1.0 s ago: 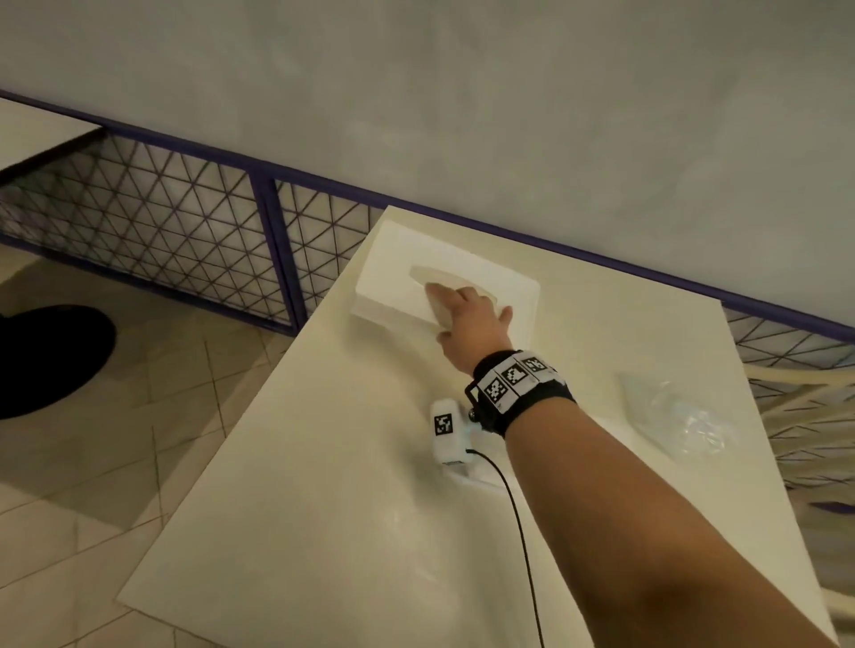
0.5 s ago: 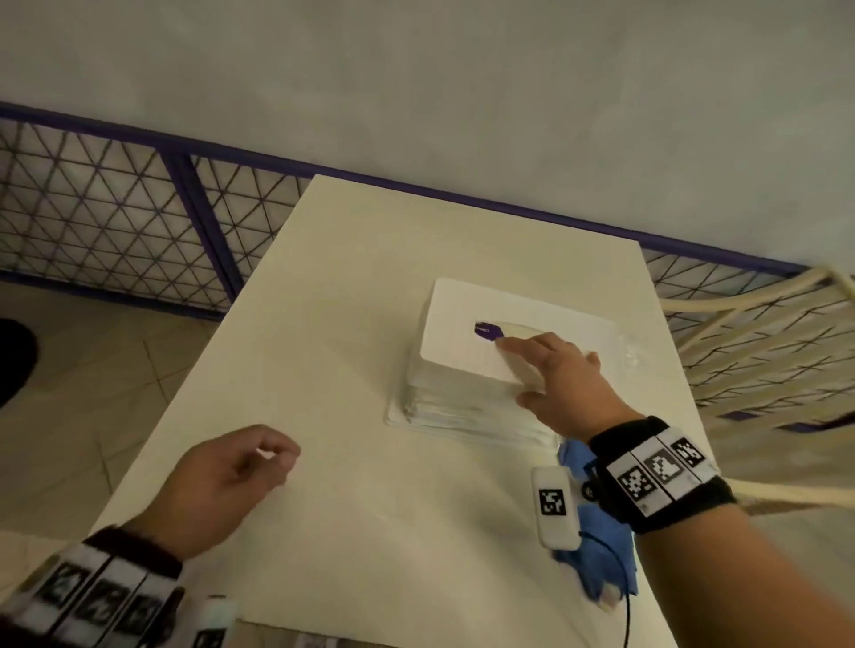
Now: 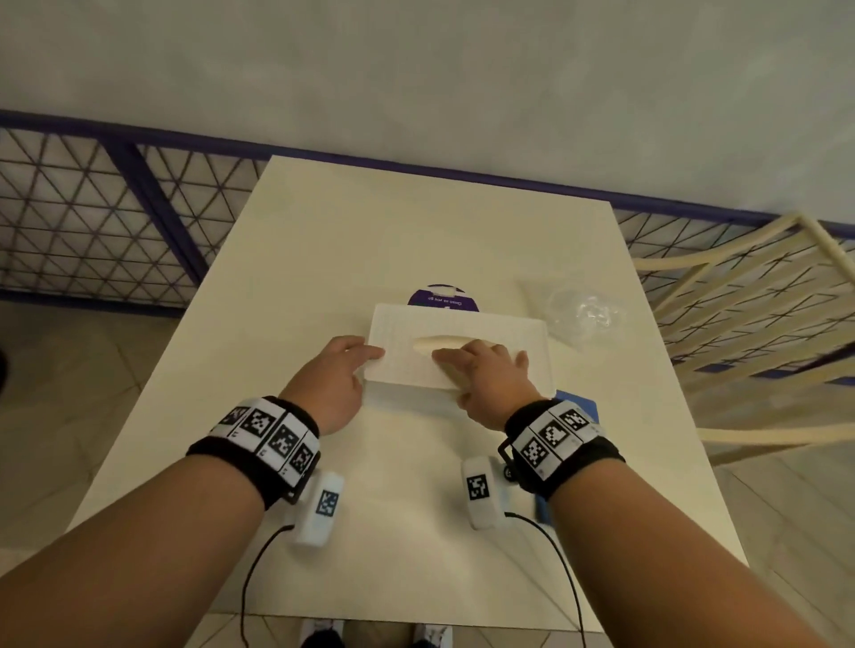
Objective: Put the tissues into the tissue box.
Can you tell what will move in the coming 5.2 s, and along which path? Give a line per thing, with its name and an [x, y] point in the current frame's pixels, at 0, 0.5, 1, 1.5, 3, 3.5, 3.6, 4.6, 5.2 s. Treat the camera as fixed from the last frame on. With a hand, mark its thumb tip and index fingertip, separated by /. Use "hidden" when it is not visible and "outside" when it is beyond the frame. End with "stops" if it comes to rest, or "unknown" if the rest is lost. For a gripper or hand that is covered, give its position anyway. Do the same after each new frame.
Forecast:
white tissue box cover with oval slot: [457, 349] [459, 353] [424, 357] stops
left hand: [350, 375]/[381, 348] [389, 351]/[394, 319] [342, 370]/[357, 322] stops
right hand: [466, 394]/[437, 347] [538, 345]/[540, 318] [502, 374]/[513, 326] [479, 356]/[482, 336] [424, 357]/[422, 354] [419, 351]/[428, 368] [413, 349]/[422, 368] [428, 357]/[435, 359] [412, 353]/[418, 358]

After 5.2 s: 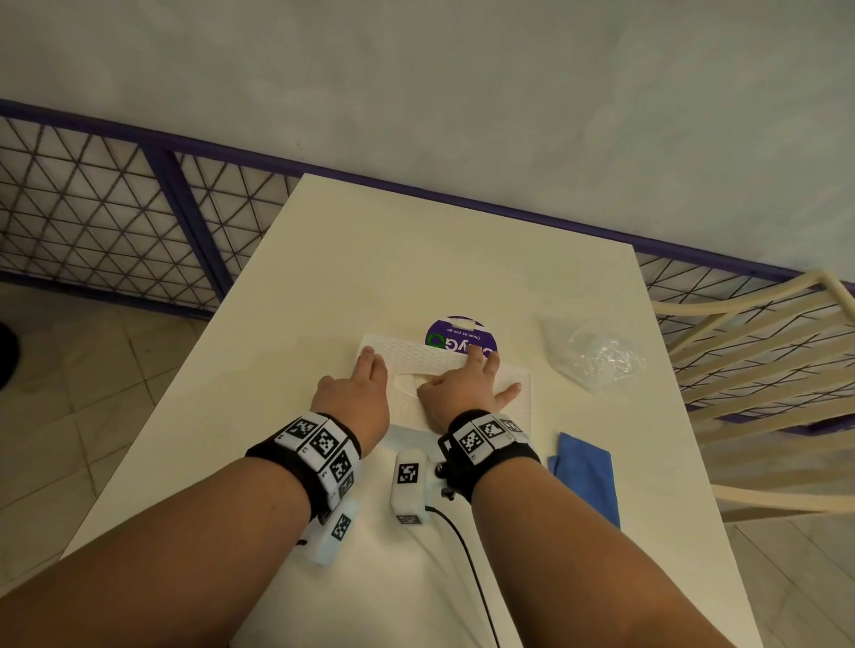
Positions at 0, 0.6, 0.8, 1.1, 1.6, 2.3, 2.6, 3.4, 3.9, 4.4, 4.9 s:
right hand: [430, 387]/[434, 391] [437, 394]/[433, 388] [435, 390]/[438, 397] [434, 391]/[436, 402] [425, 383]/[429, 398] [428, 385]/[430, 391] [424, 385]/[422, 379] [429, 385]/[436, 392] [447, 382]/[439, 390] [429, 384]/[434, 393] [426, 378]/[433, 375]

